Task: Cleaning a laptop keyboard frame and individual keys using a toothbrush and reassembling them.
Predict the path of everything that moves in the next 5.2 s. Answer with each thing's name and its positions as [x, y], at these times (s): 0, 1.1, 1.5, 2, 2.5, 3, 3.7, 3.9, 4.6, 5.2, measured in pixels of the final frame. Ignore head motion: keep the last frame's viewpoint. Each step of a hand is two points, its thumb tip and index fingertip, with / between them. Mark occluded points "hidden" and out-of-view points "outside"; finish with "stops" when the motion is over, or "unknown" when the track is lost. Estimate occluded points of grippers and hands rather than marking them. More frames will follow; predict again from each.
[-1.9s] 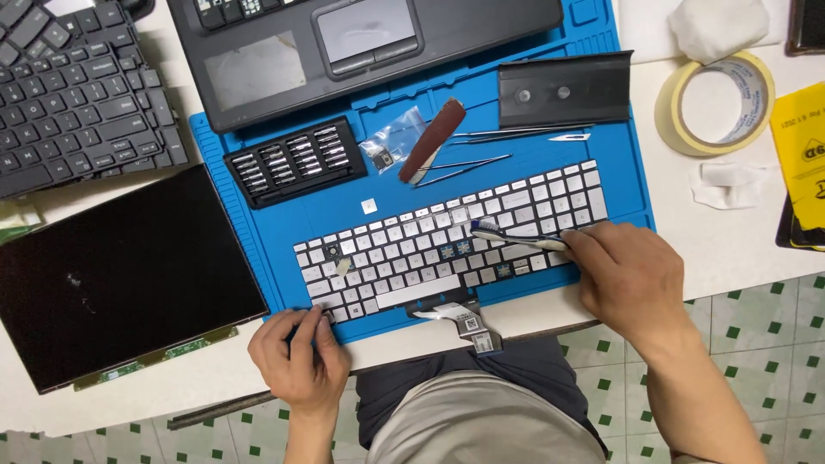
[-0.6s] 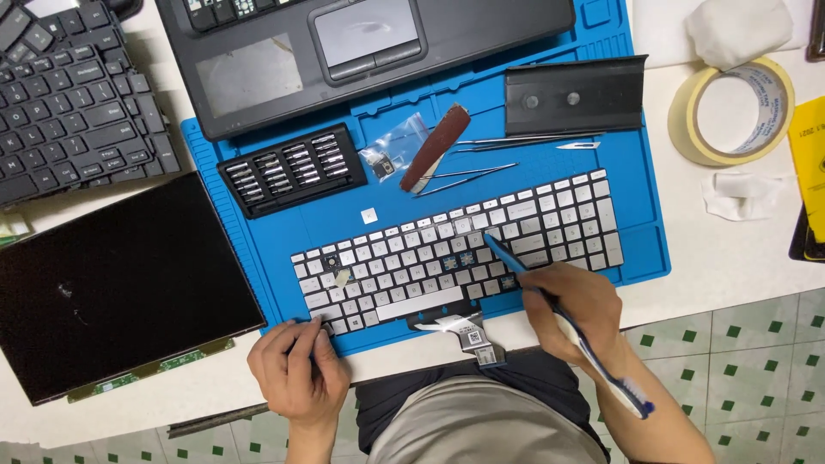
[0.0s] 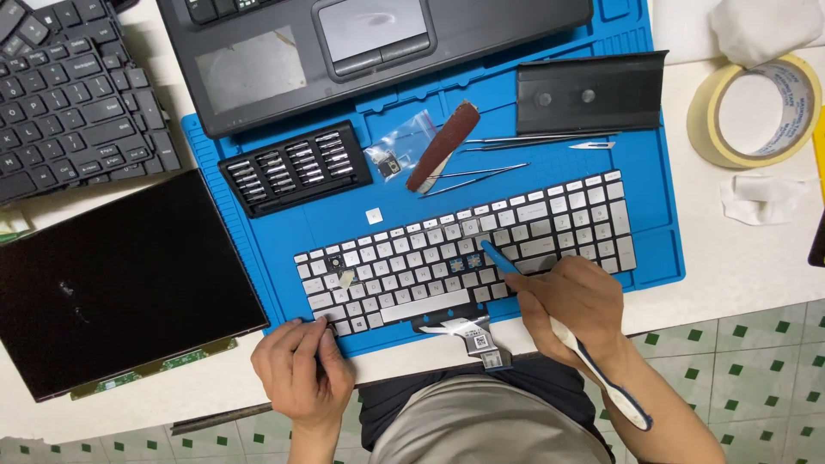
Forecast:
blue and white toothbrush: [562, 331] [566, 310] [579, 305] [578, 308] [581, 310] [677, 309] [535, 312] [532, 313] [549, 284] [542, 256]
small silver keycap: [465, 246] [465, 246] [465, 246] [458, 246] [454, 262] [410, 265] [442, 274] [443, 273] [404, 258] [401, 259]
left hand: [324, 331]/[322, 323] [392, 280]/[391, 272] [459, 243]/[459, 226] [465, 243]/[459, 236] [444, 257]/[449, 260] [415, 268]/[416, 256] [448, 288]/[452, 266] [450, 288]/[454, 266] [396, 264]/[402, 252] [392, 267]/[394, 254]
right hand: [523, 287]/[509, 282] [527, 284]/[513, 280] [538, 285]/[520, 275] [536, 288]/[520, 277] [539, 289]/[523, 275] [593, 295]/[574, 280] [548, 317]/[533, 306] [545, 317]/[529, 308] [568, 292]/[561, 276] [597, 277]/[571, 269]

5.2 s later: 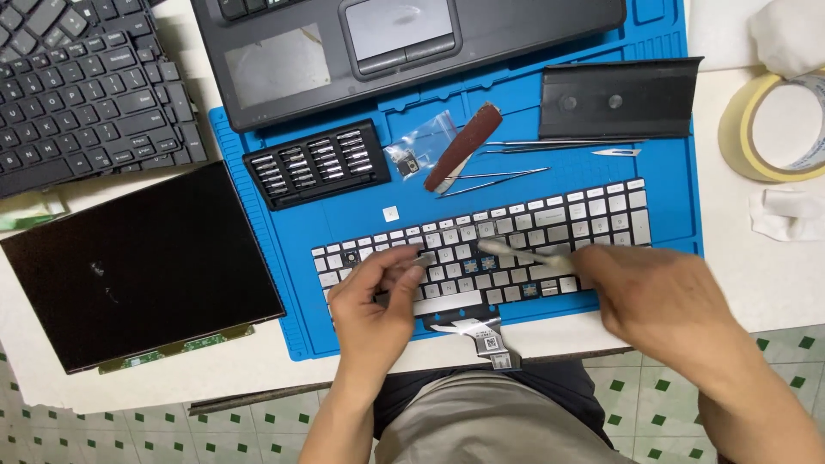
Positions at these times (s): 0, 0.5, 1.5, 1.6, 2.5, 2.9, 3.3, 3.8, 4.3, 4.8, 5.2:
blue and white toothbrush: [567, 264] [622, 247] [699, 244] [700, 245] [712, 242] stops
small silver keycap: [424, 259] [463, 252] [479, 246] stops
left hand: [416, 268]/[418, 255] [451, 258]/[463, 253] [462, 252]/[472, 246] [464, 251]/[472, 244] [472, 248]/[454, 246] [471, 241]/[449, 243] [442, 271]/[468, 242] [457, 304]/[465, 244] [439, 306]/[457, 255] stops
right hand: [622, 287]/[595, 278] [651, 267]/[637, 257] [702, 253]/[709, 250] [704, 252]/[708, 250] [530, 265]/[505, 254] [520, 259]/[495, 246] [521, 249]/[492, 245] [518, 252]/[490, 246] [523, 259]/[485, 251] [516, 255]/[481, 249] [525, 256]/[480, 247]

